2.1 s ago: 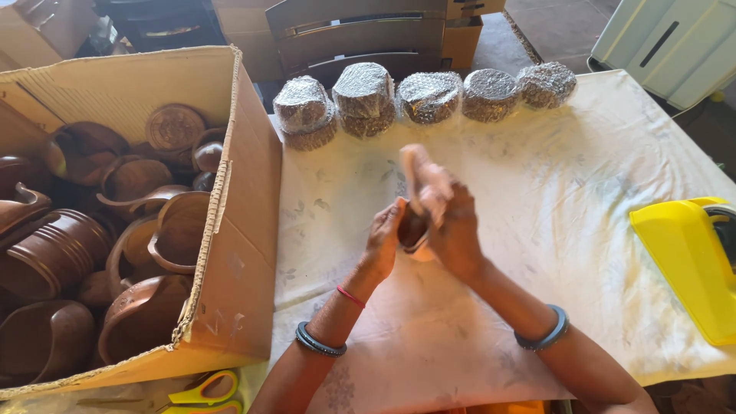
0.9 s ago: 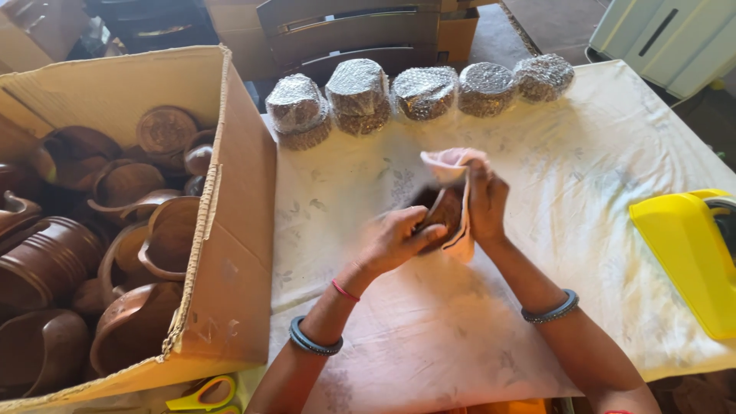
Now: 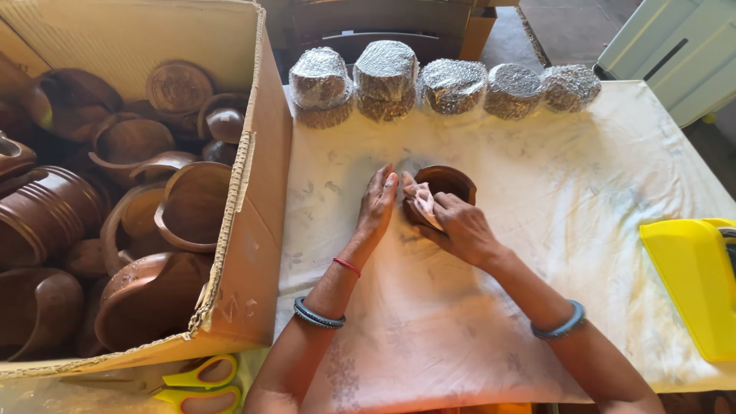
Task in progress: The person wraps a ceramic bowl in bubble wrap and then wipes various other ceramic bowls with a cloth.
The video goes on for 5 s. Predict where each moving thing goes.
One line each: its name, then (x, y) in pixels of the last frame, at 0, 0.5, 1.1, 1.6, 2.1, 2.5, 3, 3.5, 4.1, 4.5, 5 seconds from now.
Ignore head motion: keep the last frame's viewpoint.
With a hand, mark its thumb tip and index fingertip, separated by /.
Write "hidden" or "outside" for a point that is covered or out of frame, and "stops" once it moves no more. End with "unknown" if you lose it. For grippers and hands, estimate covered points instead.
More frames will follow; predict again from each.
small brown carved bowl: (440, 198) (416, 192) (426, 197) (434, 197) (438, 195) (434, 197) (434, 219) (439, 216) (423, 197) (437, 199) (410, 189)
pink wiping cloth: (421, 201) (424, 184) (424, 181) (438, 194) (497, 170) (466, 181) (448, 174) (467, 174) (502, 169) (479, 178) (454, 197)
left hand: (393, 179)/(388, 167) (410, 186)/(407, 171) (407, 187)/(413, 184) (428, 195)/(413, 186) (433, 198)/(420, 194) (435, 206)/(418, 190) (434, 212)/(425, 192) (450, 215)/(428, 183) (418, 187)/(398, 169) (444, 206)/(422, 175) (402, 180)/(389, 182)
right hand: (416, 229)/(423, 199) (415, 194)/(415, 174) (421, 215)/(415, 180) (449, 206)/(441, 191) (499, 188)/(505, 184) (453, 187)/(466, 176) (459, 194)/(464, 170) (459, 197)/(467, 177) (482, 174)/(493, 170) (463, 198)/(470, 180) (442, 210)/(453, 193)

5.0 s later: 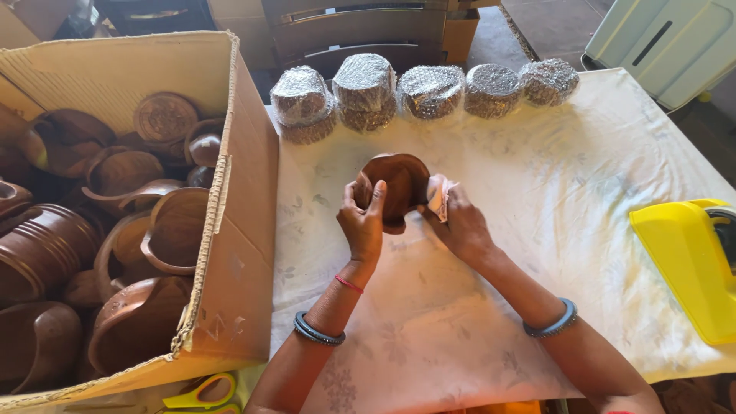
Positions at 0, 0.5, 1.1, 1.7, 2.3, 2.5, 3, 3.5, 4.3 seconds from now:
small brown carved bowl: (394, 191) (412, 194) (410, 204) (394, 189) (414, 199) (442, 223) (417, 212) (413, 190) (402, 199)
pink wiping cloth: (438, 197) (414, 187) (449, 179) (441, 180) (452, 169) (447, 164) (449, 161) (454, 198) (401, 240)
left hand: (384, 183)/(372, 186) (420, 197)/(392, 183) (389, 188)/(388, 184) (361, 184)/(367, 178) (397, 208)/(407, 188) (419, 222)/(429, 204) (395, 201)/(401, 192) (419, 198)/(374, 162) (401, 199)/(395, 164)
right hand: (427, 210)/(438, 192) (423, 218)/(418, 204) (441, 191)/(451, 169) (417, 215)/(436, 179) (459, 195)/(458, 170) (477, 173)/(463, 175) (457, 190)/(452, 176) (437, 200)/(436, 199) (393, 259)/(389, 222)

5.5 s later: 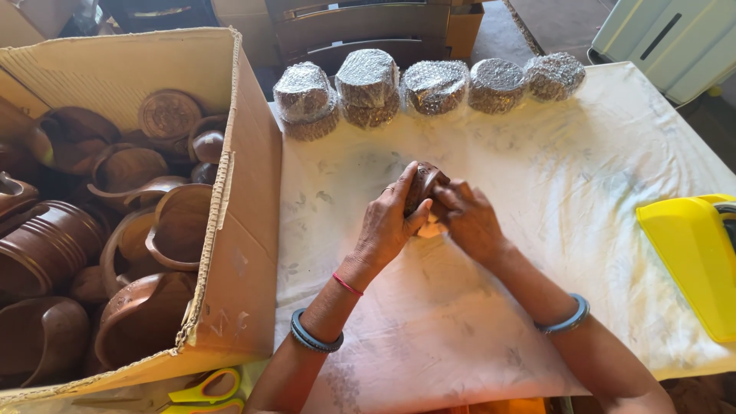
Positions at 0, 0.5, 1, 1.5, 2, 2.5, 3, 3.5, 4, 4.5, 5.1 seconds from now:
small brown carved bowl: (427, 193) (416, 198) (418, 208) (384, 178) (421, 199) (407, 194) (400, 193) (429, 202) (441, 207) (431, 204) (412, 208)
pink wiping cloth: (432, 227) (459, 171) (438, 190) (423, 217) (449, 182) (423, 220) (417, 225) (414, 232) (497, 169) (455, 168) (433, 177)
left hand: (430, 201)/(411, 159) (412, 199)/(395, 159) (416, 210)/(405, 173) (365, 175)/(348, 157) (419, 193)/(402, 161) (413, 187)/(392, 160) (394, 176)/(377, 156) (410, 187)/(402, 168) (418, 191)/(422, 206) (413, 191)/(424, 200) (383, 180)/(402, 186)
right hand: (440, 217)/(429, 203) (449, 192)/(461, 173) (435, 200)/(446, 174) (412, 213)/(420, 219) (444, 195)/(456, 176) (434, 208)/(421, 190) (421, 236)/(412, 218) (402, 242)/(407, 217) (478, 175)/(487, 167) (450, 184)/(452, 170) (426, 211)/(438, 174)

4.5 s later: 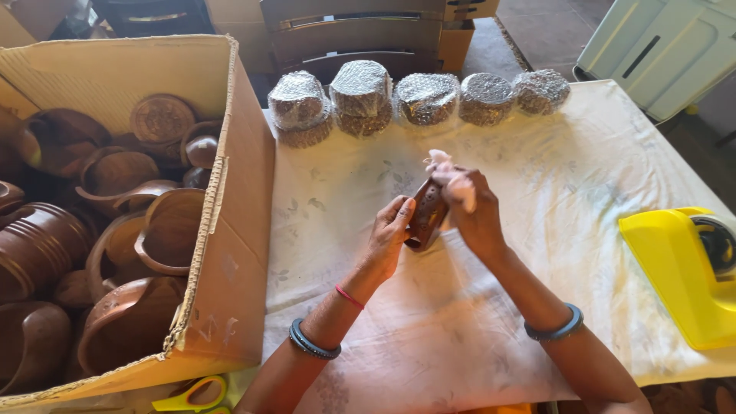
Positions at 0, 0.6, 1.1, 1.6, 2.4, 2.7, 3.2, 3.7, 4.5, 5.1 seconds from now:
small brown carved bowl: (427, 214) (408, 218) (403, 205) (411, 225) (445, 232) (428, 250) (444, 220) (423, 225) (443, 217) (424, 213)
pink wiping cloth: (451, 179) (429, 187) (384, 217) (422, 195) (488, 196) (432, 243) (472, 188) (435, 199) (469, 176) (447, 183)
left hand: (410, 201)/(420, 210) (380, 189)/(398, 195) (355, 192)/(383, 190) (384, 195)/(404, 216) (406, 198)/(413, 220) (413, 197)/(410, 231) (447, 246)/(437, 222) (430, 240)/(421, 229) (451, 238)/(431, 194) (426, 235)/(412, 216)
right hand: (446, 194)/(448, 181) (423, 221)/(434, 185) (407, 244)/(403, 212) (427, 223)/(429, 195) (479, 190)/(481, 190) (423, 238)/(435, 236) (469, 188)/(468, 189) (436, 212)/(435, 196) (478, 171)/(470, 174) (451, 205)/(445, 186)

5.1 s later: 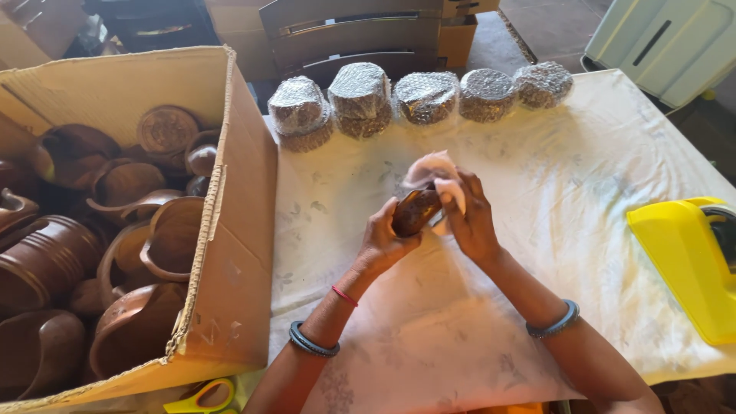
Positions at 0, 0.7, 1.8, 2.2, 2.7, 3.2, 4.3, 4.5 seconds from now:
pink wiping cloth: (438, 181) (447, 226) (415, 236) (418, 238) (415, 240) (415, 237) (443, 210) (459, 190)
left hand: (420, 233)/(406, 214) (395, 201)/(393, 179) (396, 207)/(423, 197) (391, 202)/(418, 193) (389, 200)/(414, 198) (395, 206)/(412, 198) (378, 201)/(404, 190) (375, 200)/(404, 191)
right hand: (443, 202)/(436, 184) (438, 207)/(426, 209) (429, 245)/(411, 220) (419, 238)/(408, 225) (411, 261)/(402, 225) (407, 250)/(412, 229) (466, 230)/(434, 207) (461, 207)/(452, 197)

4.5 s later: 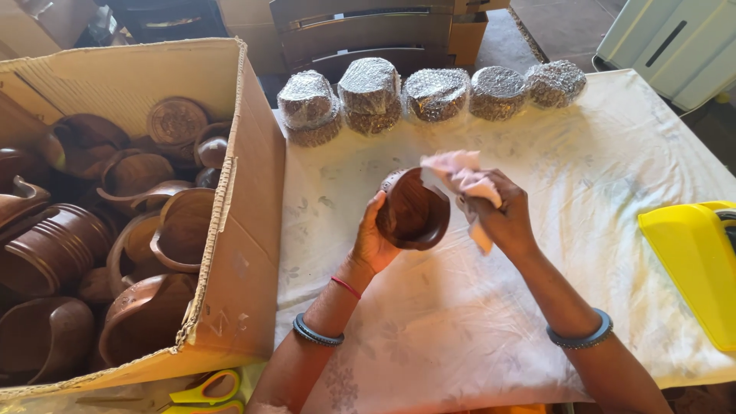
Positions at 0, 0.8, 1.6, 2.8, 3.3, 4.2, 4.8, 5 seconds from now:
small brown carved bowl: (413, 209) (406, 206) (408, 207) (410, 205) (412, 208) (398, 188) (420, 213) (425, 232)
pink wiping cloth: (466, 184) (403, 239) (443, 204) (447, 189) (431, 226) (415, 221) (455, 193) (448, 201)
left hand: (380, 193)/(410, 184) (387, 190)/(407, 182) (375, 188)/(409, 172) (382, 191)/(409, 182) (385, 191)/(392, 172) (372, 190)/(358, 172) (397, 194)/(393, 174) (416, 210)/(415, 184)
right hand: (467, 201)/(458, 191) (414, 256)/(404, 234) (452, 223)/(440, 206) (460, 203)/(450, 197) (440, 231)/(427, 223) (423, 248)/(412, 209) (453, 205)/(456, 182) (445, 211)/(445, 191)

